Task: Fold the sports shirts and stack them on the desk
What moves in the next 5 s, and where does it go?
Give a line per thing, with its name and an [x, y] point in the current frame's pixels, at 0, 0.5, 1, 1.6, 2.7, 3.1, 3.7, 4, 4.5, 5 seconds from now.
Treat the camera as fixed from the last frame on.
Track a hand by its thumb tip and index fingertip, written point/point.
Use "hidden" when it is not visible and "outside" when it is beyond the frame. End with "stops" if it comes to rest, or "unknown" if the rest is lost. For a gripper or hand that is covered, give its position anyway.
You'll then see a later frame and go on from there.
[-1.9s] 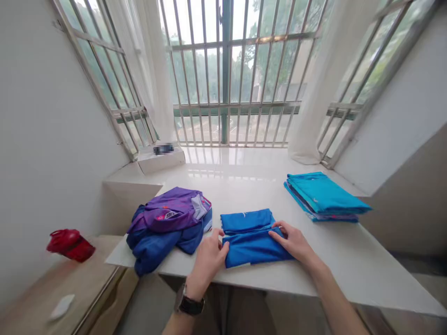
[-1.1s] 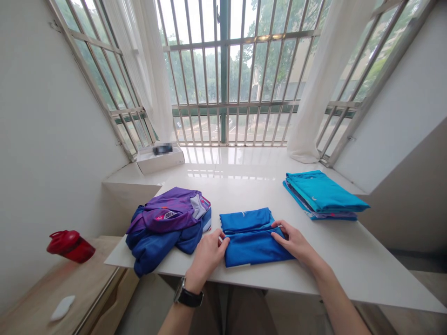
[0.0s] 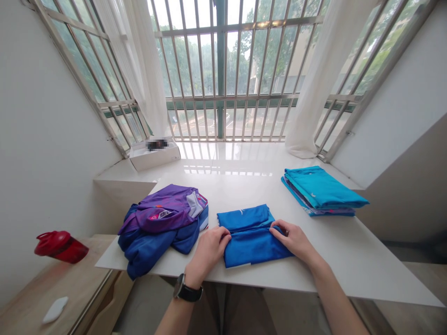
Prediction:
folded royal blue sports shirt: [250, 235] [251, 237] [251, 237] [252, 238] [250, 236] [247, 238] [249, 239] [249, 235] [252, 206] [249, 206]
left hand: [229, 235]/[232, 238] [228, 235]/[229, 244] [235, 237]/[236, 243] [234, 238]/[235, 248] [259, 265]/[257, 238] [258, 265]/[255, 239] [250, 263]/[247, 235] [252, 257]/[247, 231] [247, 220]/[245, 202] [243, 221]/[242, 202]
right hand: [271, 228]/[270, 231] [272, 229]/[272, 234] [271, 229]/[266, 229] [270, 230]/[270, 237] [271, 232]/[273, 233] [254, 236]/[254, 219] [258, 237]/[267, 217] [250, 236]/[252, 214] [242, 209]/[244, 196] [241, 209]/[243, 194]

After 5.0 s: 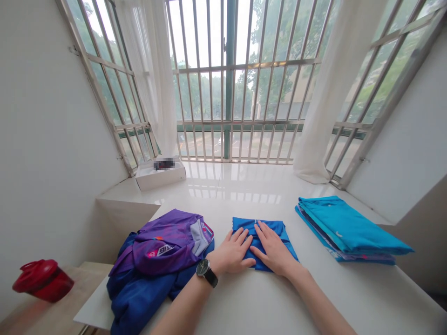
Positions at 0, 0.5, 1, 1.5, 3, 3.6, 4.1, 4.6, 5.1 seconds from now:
folded royal blue sports shirt: [261, 243] [258, 250] stops
left hand: [256, 263]/[253, 237] [243, 238]/[245, 231] [238, 231]/[238, 224] [237, 230]/[241, 227] [239, 249]/[242, 236] [236, 252]/[239, 237] [236, 252]/[236, 242] [237, 251]/[235, 245] [236, 248]/[234, 245]
right hand: [252, 246]/[254, 226] [249, 250]/[248, 231] [250, 251]/[249, 232] [251, 252]/[246, 240] [267, 249]/[264, 247] [269, 249]/[266, 246] [270, 249]/[268, 247] [269, 249]/[270, 253] [269, 249]/[270, 255]

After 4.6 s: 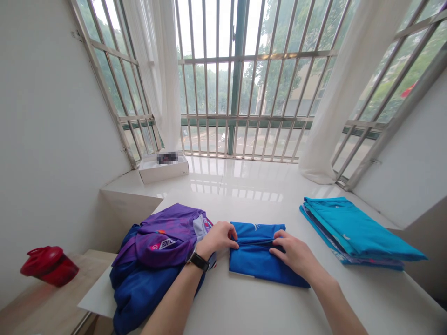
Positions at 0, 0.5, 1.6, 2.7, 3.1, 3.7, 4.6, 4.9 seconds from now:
folded royal blue sports shirt: [263, 250] [263, 251] [264, 250] [263, 250] [264, 250] [262, 253] [270, 274] [271, 272]
left hand: [239, 248]/[238, 242] [238, 245]/[237, 242] [237, 240]/[238, 240] [238, 245]/[237, 242] [251, 240]/[248, 233] [267, 267]/[261, 240] [274, 292]/[265, 255] [276, 268]/[268, 248]
right hand: [272, 247]/[273, 251] [272, 247]/[274, 254] [274, 248]/[277, 253] [275, 248]/[276, 249] [274, 248]/[274, 250] [276, 251]/[280, 252] [276, 257]/[284, 241] [276, 258]/[283, 241]

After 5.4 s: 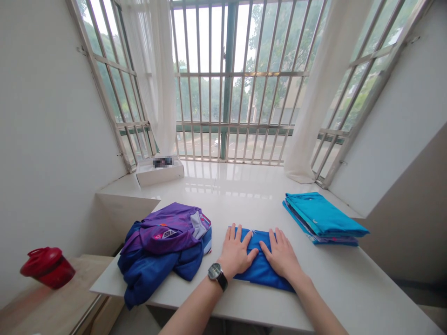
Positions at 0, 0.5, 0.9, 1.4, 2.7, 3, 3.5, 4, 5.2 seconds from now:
folded royal blue sports shirt: [258, 255] [255, 255] [249, 255] [252, 247] [252, 226] [252, 225] [253, 225] [250, 230] [253, 238]
left hand: [260, 249]/[252, 232] [252, 261]/[248, 241] [250, 276]/[245, 250] [252, 274]/[248, 254] [247, 239]/[247, 238] [246, 236]/[247, 238] [249, 241]/[250, 243] [247, 237]/[242, 241] [246, 245]/[247, 245]
right hand: [262, 243]/[271, 231] [257, 241]/[261, 227] [260, 229]/[255, 219] [250, 237]/[249, 222] [252, 226]/[251, 214] [251, 240]/[254, 217] [250, 245]/[255, 218] [242, 246]/[253, 220] [260, 220]/[259, 215]

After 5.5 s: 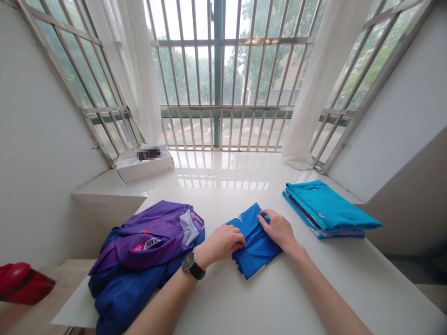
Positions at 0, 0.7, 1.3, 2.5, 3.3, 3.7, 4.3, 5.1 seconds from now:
left hand: [243, 244]/[245, 248] [238, 239]/[240, 240] [237, 236]/[241, 237] [227, 236]/[222, 235] [233, 225]/[233, 218] [232, 226]/[233, 225] [226, 235]/[229, 229] [226, 229]/[229, 227]
right hand: [261, 215]/[260, 213] [265, 218]/[263, 217] [254, 219]/[251, 212] [247, 225]/[254, 211] stops

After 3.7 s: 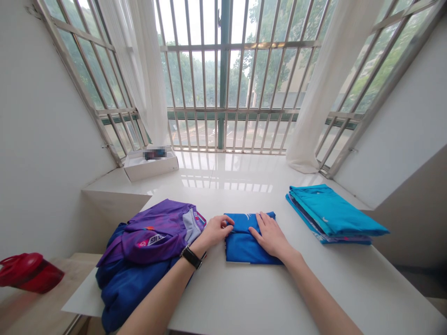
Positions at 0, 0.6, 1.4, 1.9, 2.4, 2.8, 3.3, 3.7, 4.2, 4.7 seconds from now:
left hand: [233, 227]/[235, 227] [228, 235]/[231, 230] [227, 230]/[231, 228] [228, 230]/[231, 228] [229, 230]/[231, 227] [228, 229]/[230, 231] [228, 230]/[229, 232] [226, 230]/[230, 231] [249, 246]/[250, 228] [241, 238]/[249, 235]

